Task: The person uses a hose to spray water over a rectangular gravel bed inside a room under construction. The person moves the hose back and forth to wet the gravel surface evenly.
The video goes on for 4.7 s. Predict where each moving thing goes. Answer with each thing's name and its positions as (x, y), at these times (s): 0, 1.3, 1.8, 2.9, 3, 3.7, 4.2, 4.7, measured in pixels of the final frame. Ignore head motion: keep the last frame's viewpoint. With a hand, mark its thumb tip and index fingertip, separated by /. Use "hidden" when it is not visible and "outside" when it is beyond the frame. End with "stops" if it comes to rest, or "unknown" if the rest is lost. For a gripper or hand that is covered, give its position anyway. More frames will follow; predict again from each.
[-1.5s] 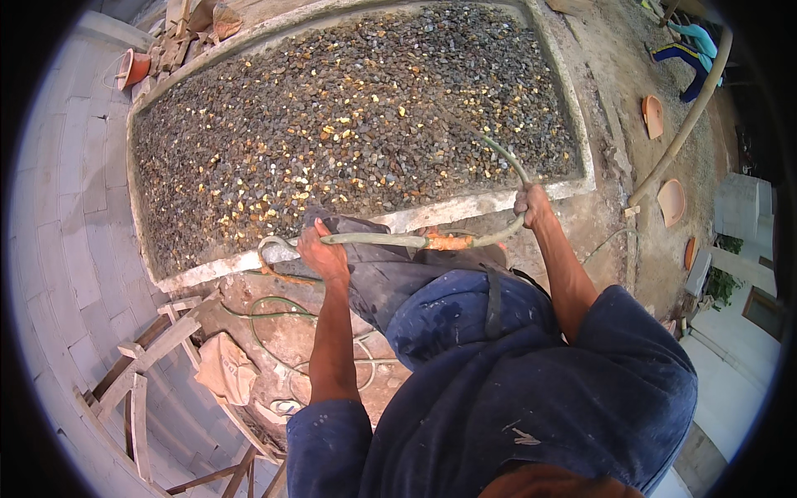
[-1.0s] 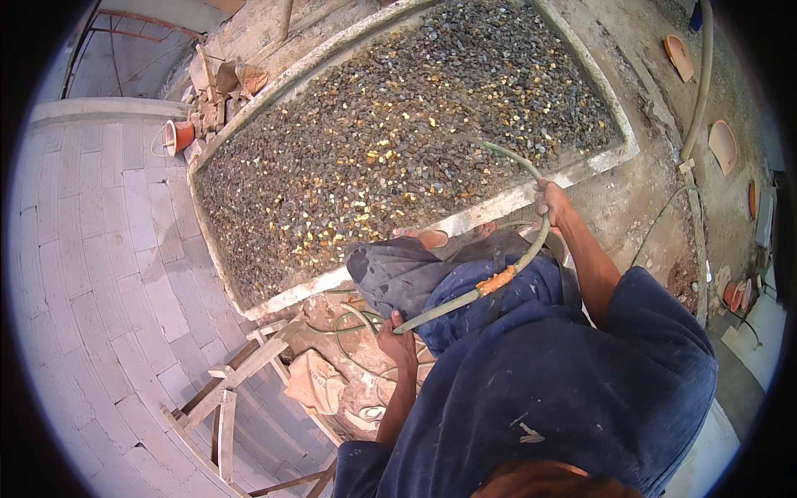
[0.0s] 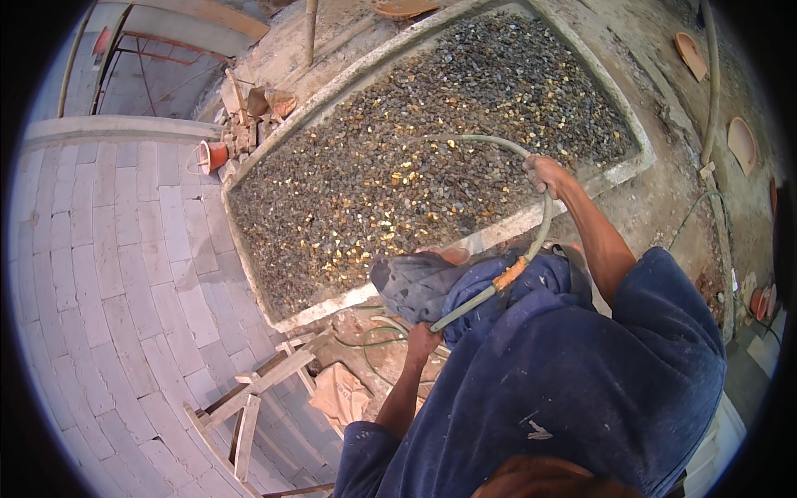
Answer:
green hose with orange-wrapped joint: (511, 274) (507, 280) (507, 284) (500, 277) (496, 272) (495, 266) (501, 279) (504, 282)
right hand: (526, 158)/(525, 167) (558, 196)/(558, 198) (549, 204)/(550, 207) (559, 166)/(555, 179) (560, 161)/(555, 174) (568, 153)/(561, 165) (568, 177)/(563, 184) (579, 196)/(573, 203)

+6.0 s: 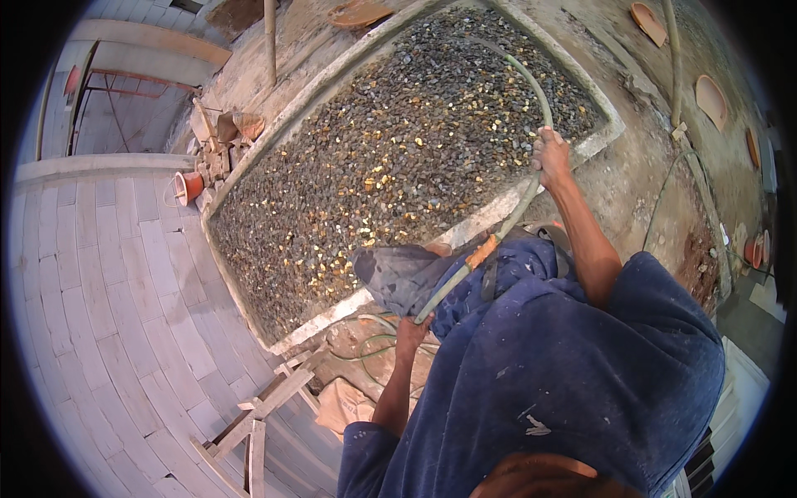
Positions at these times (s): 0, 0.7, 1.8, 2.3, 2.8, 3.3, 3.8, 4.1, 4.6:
green hose with orange-wrapped joint: (483, 251) (487, 256) (507, 266) (505, 262) (494, 262) (473, 257) (479, 255) (491, 255) (477, 252)
left hand: (433, 314)/(425, 329) (435, 316)/(427, 327) (468, 339)/(460, 346) (469, 336)/(462, 343) (464, 335)/(459, 341) (465, 330)/(459, 342) (465, 326)/(459, 337) stops
right hand: (545, 125)/(538, 133) (555, 135)/(548, 142) (481, 155)/(483, 160) (470, 161)/(472, 165) (449, 159)/(451, 164) (412, 140)/(417, 148) (415, 144)/(421, 151) (437, 145)/(440, 154) (427, 126)/(431, 136)

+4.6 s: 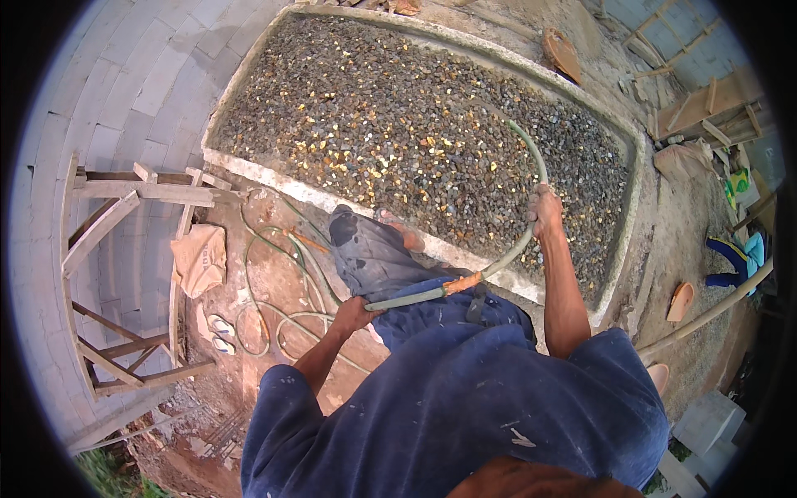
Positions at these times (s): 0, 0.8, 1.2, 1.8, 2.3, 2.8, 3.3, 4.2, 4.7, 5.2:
green hose with orange-wrapped joint: (462, 284) (462, 289) (389, 292) (295, 234) (272, 210) (268, 192) (268, 173) (263, 134) (260, 120) (262, 109)
left hand: (385, 312)/(368, 311) (381, 319)/(367, 330) (367, 364)/(370, 374) (310, 308)/(313, 319) (290, 288)/(292, 296) (284, 272)/(285, 280) (279, 255)/(280, 266) (271, 226)/(273, 238) (267, 212)/(268, 224) (267, 202)/(268, 215)
right hand: (542, 181)/(535, 189) (484, 178)/(485, 185) (358, 156)/(363, 167) (234, 107)/(240, 115) (224, 90)/(229, 99) (227, 69)/(230, 77) (239, 44)/(241, 53) (247, 1)/(248, 12) outside outside

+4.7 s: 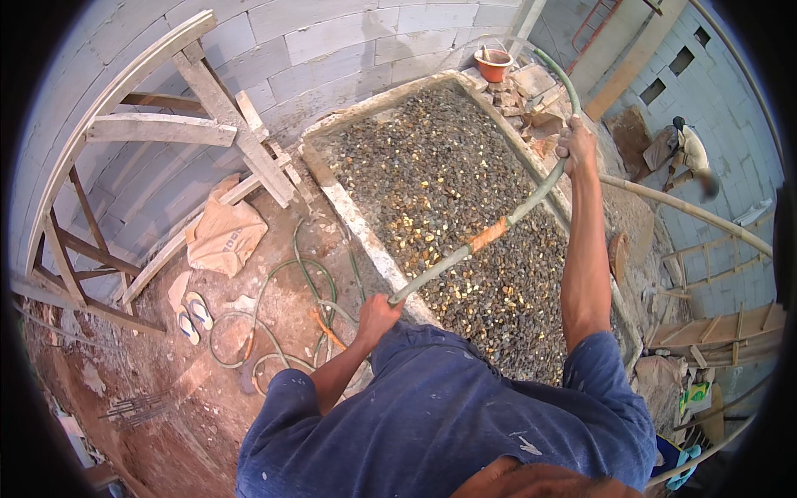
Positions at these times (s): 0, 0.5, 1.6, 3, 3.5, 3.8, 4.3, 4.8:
green hose with orange-wrapped joint: (488, 235) (495, 227) (506, 212) (505, 241) (496, 260) (493, 269) (497, 272) (496, 258)
left hand: (404, 301)/(391, 307) (410, 291)/(394, 299) (421, 278)/(406, 286) (413, 293)/(399, 291) (405, 306)/(392, 307) (401, 309)/(390, 311) (403, 311)/(391, 311) (405, 304)/(392, 305)
right hand: (573, 114)/(565, 121) (583, 112)/(575, 118) (597, 102)/(587, 107) (607, 147)/(598, 153) (598, 174)/(590, 179) (597, 187)/(588, 191) (602, 192)/(595, 199) (604, 170)/(595, 176)

